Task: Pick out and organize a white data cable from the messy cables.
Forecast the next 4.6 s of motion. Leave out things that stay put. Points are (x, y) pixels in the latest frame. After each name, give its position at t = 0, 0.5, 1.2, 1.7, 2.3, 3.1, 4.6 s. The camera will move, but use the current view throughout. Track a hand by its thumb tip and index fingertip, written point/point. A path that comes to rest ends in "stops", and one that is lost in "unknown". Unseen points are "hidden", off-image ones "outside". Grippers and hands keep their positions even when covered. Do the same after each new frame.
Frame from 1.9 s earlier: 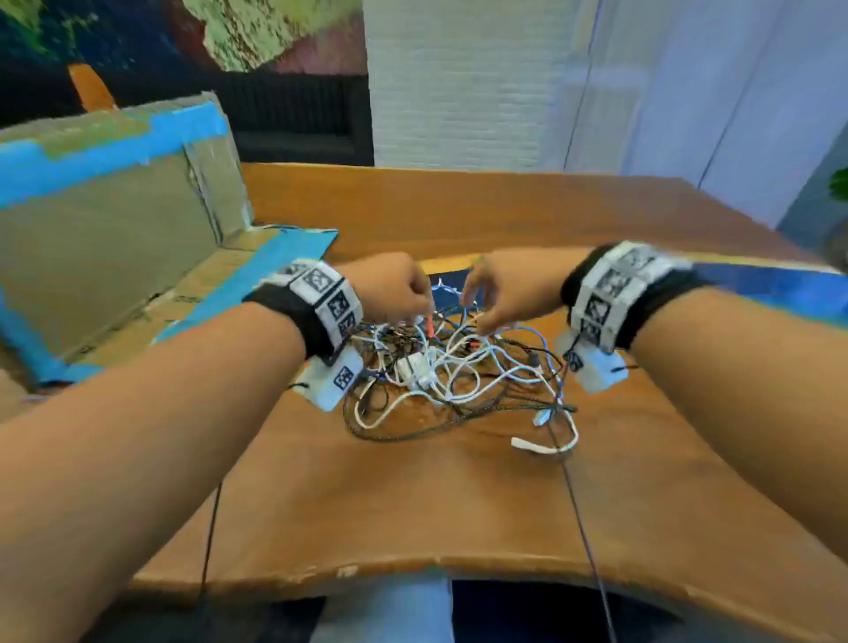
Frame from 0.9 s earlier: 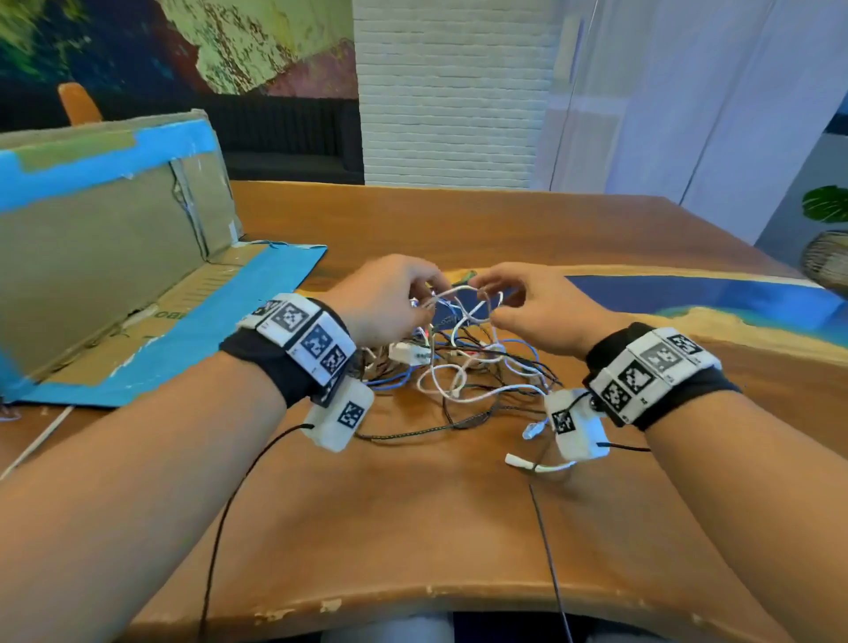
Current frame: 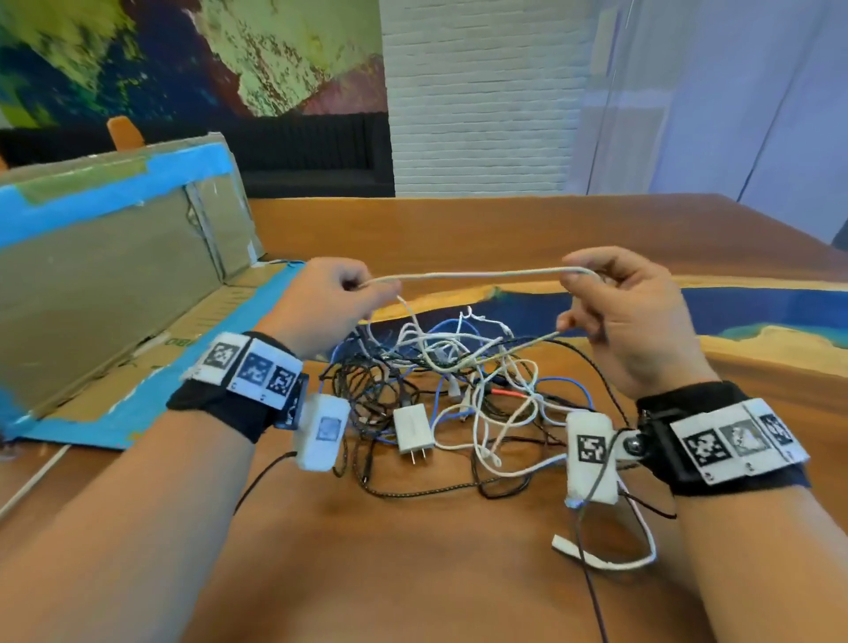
white data cable: (477, 274) (510, 225) (544, 232) (417, 164) (529, 160) (589, 322) (497, 309)
tangle of mixed cables with white charger: (457, 402) (477, 407) (475, 418) (476, 407) (487, 418) (489, 437) (484, 429)
left hand: (399, 276)/(368, 311) (433, 174)/(417, 213) (505, 306)/(498, 289) (457, 192)/(476, 241) (505, 234)/(516, 246) (508, 325)/(484, 358) (392, 294)/(371, 334)
right hand: (563, 275)/(561, 271) (584, 272)/(547, 303) (527, 315)/(510, 290) (494, 352)/(494, 305) (521, 320)/(502, 323) (523, 311)/(497, 321) (609, 270)/(596, 296)

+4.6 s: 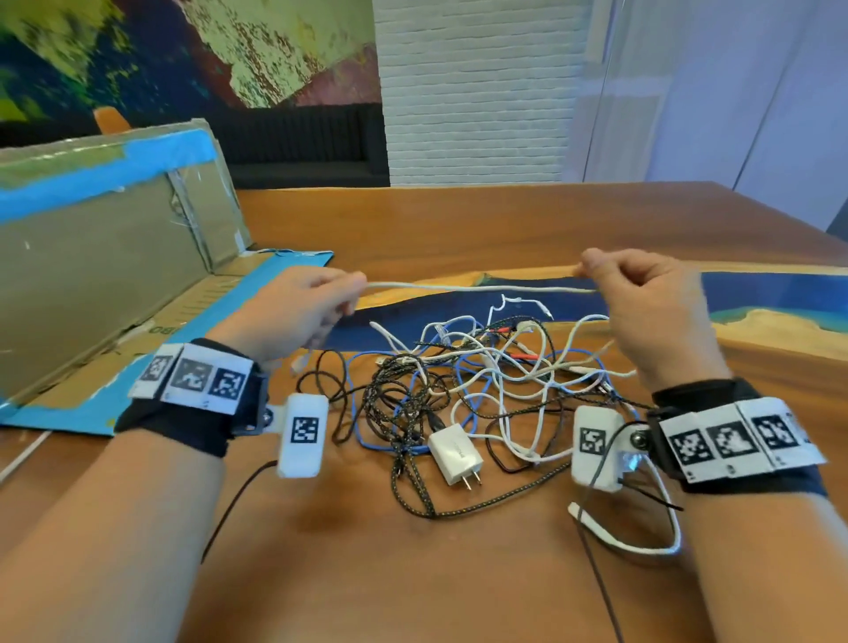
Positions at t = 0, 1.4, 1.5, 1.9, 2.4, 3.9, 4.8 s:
white data cable: (474, 288) (412, 348) (430, 342) (443, 364) (437, 313) (397, 332) (444, 363)
left hand: (369, 274)/(347, 315) (416, 301)/(452, 283) (429, 316)/(465, 300) (446, 337)/(441, 396) (414, 300)/(470, 303) (356, 277)/(402, 264) (448, 338)/(476, 363)
right hand: (587, 247)/(574, 274) (423, 392)/(423, 423) (431, 374)/(439, 407) (445, 358)/(457, 376) (473, 337)/(453, 343) (438, 383)/(417, 405) (455, 359)/(461, 379)

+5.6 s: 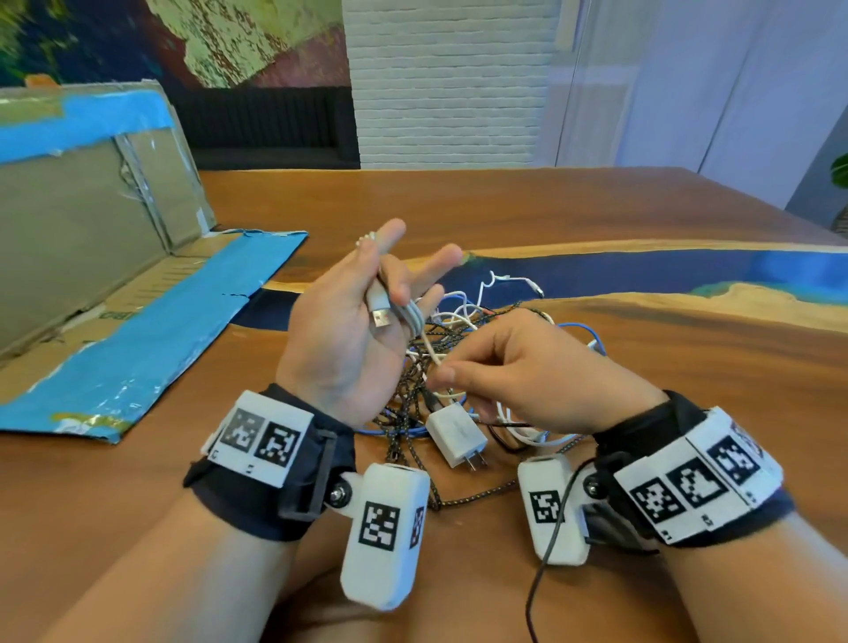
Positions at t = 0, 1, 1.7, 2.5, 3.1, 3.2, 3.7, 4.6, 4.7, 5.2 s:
white data cable: (404, 309) (451, 346) (441, 338) (467, 329) (463, 336) (456, 336) (458, 335) (464, 332) (463, 335) (439, 330)
left hand: (375, 243)/(406, 225) (444, 306)/(454, 368) (416, 286)/(446, 292) (437, 290)/(467, 300) (442, 284)/(446, 302) (434, 283)/(440, 301) (441, 293)/(447, 311) (430, 285)/(436, 306) (432, 287)/(437, 307) (417, 277)/(424, 300)
right hand: (438, 367)/(433, 390) (470, 299)/(469, 330) (489, 283)/(486, 317) (511, 261)/(499, 290) (474, 288)/(453, 335) (476, 284)/(448, 338) (451, 339)/(458, 255) (473, 287)/(487, 273) (473, 288)/(496, 271) (451, 334)/(450, 322)

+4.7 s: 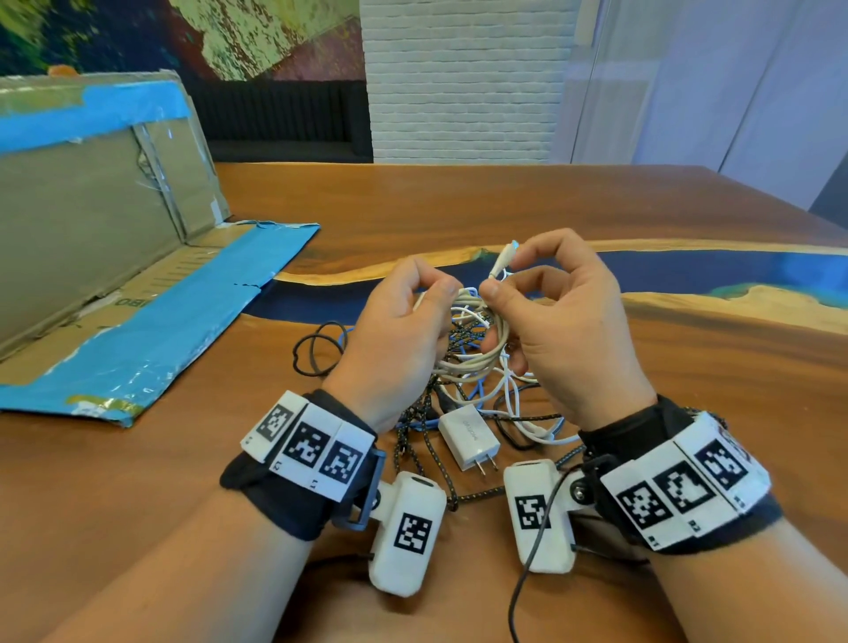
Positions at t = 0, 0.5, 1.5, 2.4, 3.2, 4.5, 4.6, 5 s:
white data cable: (474, 329) (450, 323) (459, 320) (461, 324) (452, 319) (451, 318) (452, 318) (417, 288)
left hand: (444, 280)/(448, 300) (429, 270)/(436, 293) (440, 272)/(458, 281) (434, 278)/(468, 270) (432, 280)/(474, 266) (433, 271)/(461, 258) (436, 274)/(462, 262) (373, 237)/(413, 223)
right hand: (486, 281)/(509, 265) (462, 328)/(461, 316) (462, 332)/(460, 310) (528, 261)/(485, 290) (505, 276)/(502, 275) (485, 298)/(479, 293) (489, 295)/(482, 288) (499, 297)/(482, 293)

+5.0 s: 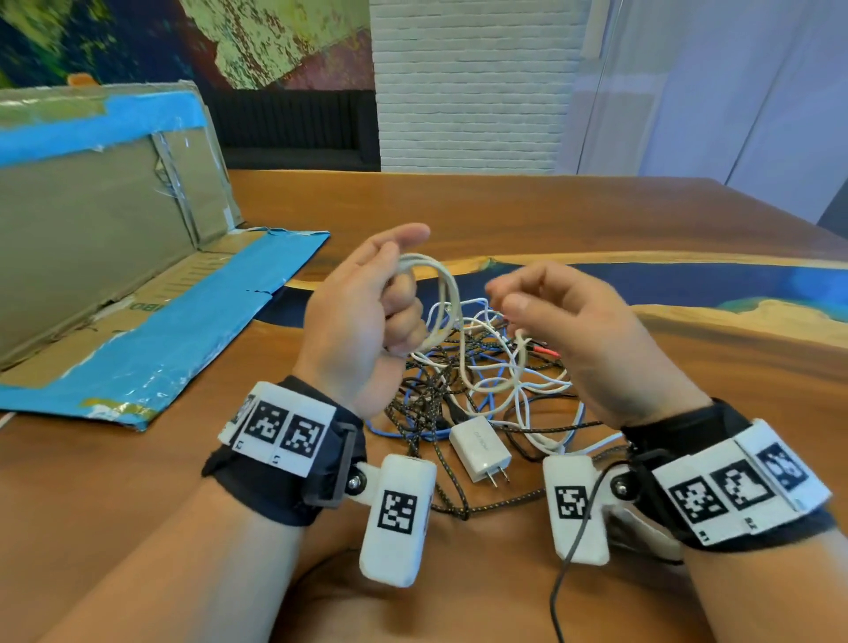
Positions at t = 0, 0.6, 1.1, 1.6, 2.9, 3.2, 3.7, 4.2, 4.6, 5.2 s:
white data cable: (431, 300) (480, 325) (474, 332) (452, 310) (470, 317) (478, 313) (446, 300) (449, 302) (456, 289) (476, 299)
left hand: (388, 249)/(429, 236) (457, 285)/(488, 338) (442, 264)/(457, 316) (410, 258)/(419, 298) (446, 272)/(448, 323) (437, 272)/(451, 320) (404, 255)/(419, 295) (398, 251)/(418, 293) (409, 253)/(437, 300) (427, 263)/(442, 311)
right hand: (512, 310)/(495, 305) (499, 296)/(495, 330) (483, 310)/(471, 346) (516, 292)/(485, 298) (468, 344)/(467, 304) (490, 323)/(506, 312) (520, 296)/(499, 305) (483, 315)/(478, 308) (473, 321)/(473, 311) (474, 330)/(486, 277)

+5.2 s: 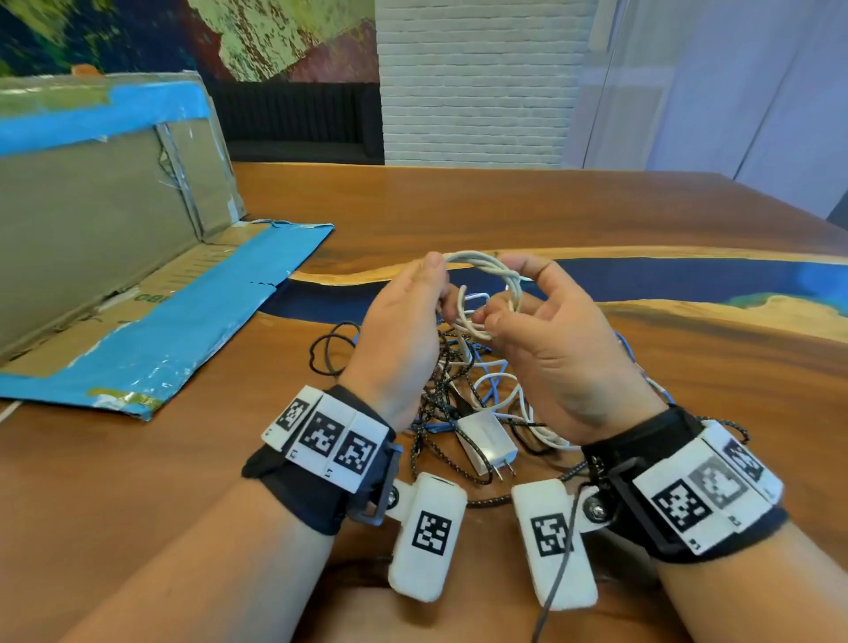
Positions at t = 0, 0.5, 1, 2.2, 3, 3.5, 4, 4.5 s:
white data cable: (482, 290) (450, 275) (442, 276) (480, 267) (469, 287) (496, 296) (487, 305) (494, 319)
left hand: (433, 253)/(448, 302) (390, 238)/(416, 278) (383, 234)/(406, 272) (437, 262)/(465, 293) (436, 293)/(446, 285) (453, 273)/(466, 289) (424, 273)/(444, 287) (452, 325)/(487, 329)
right hand: (480, 322)/(492, 269) (475, 331)/(483, 327) (471, 332)/(441, 335) (505, 296)/(493, 277) (476, 321)/(465, 275) (502, 296)/(524, 233) (521, 278)/(502, 262) (519, 279)/(501, 263)

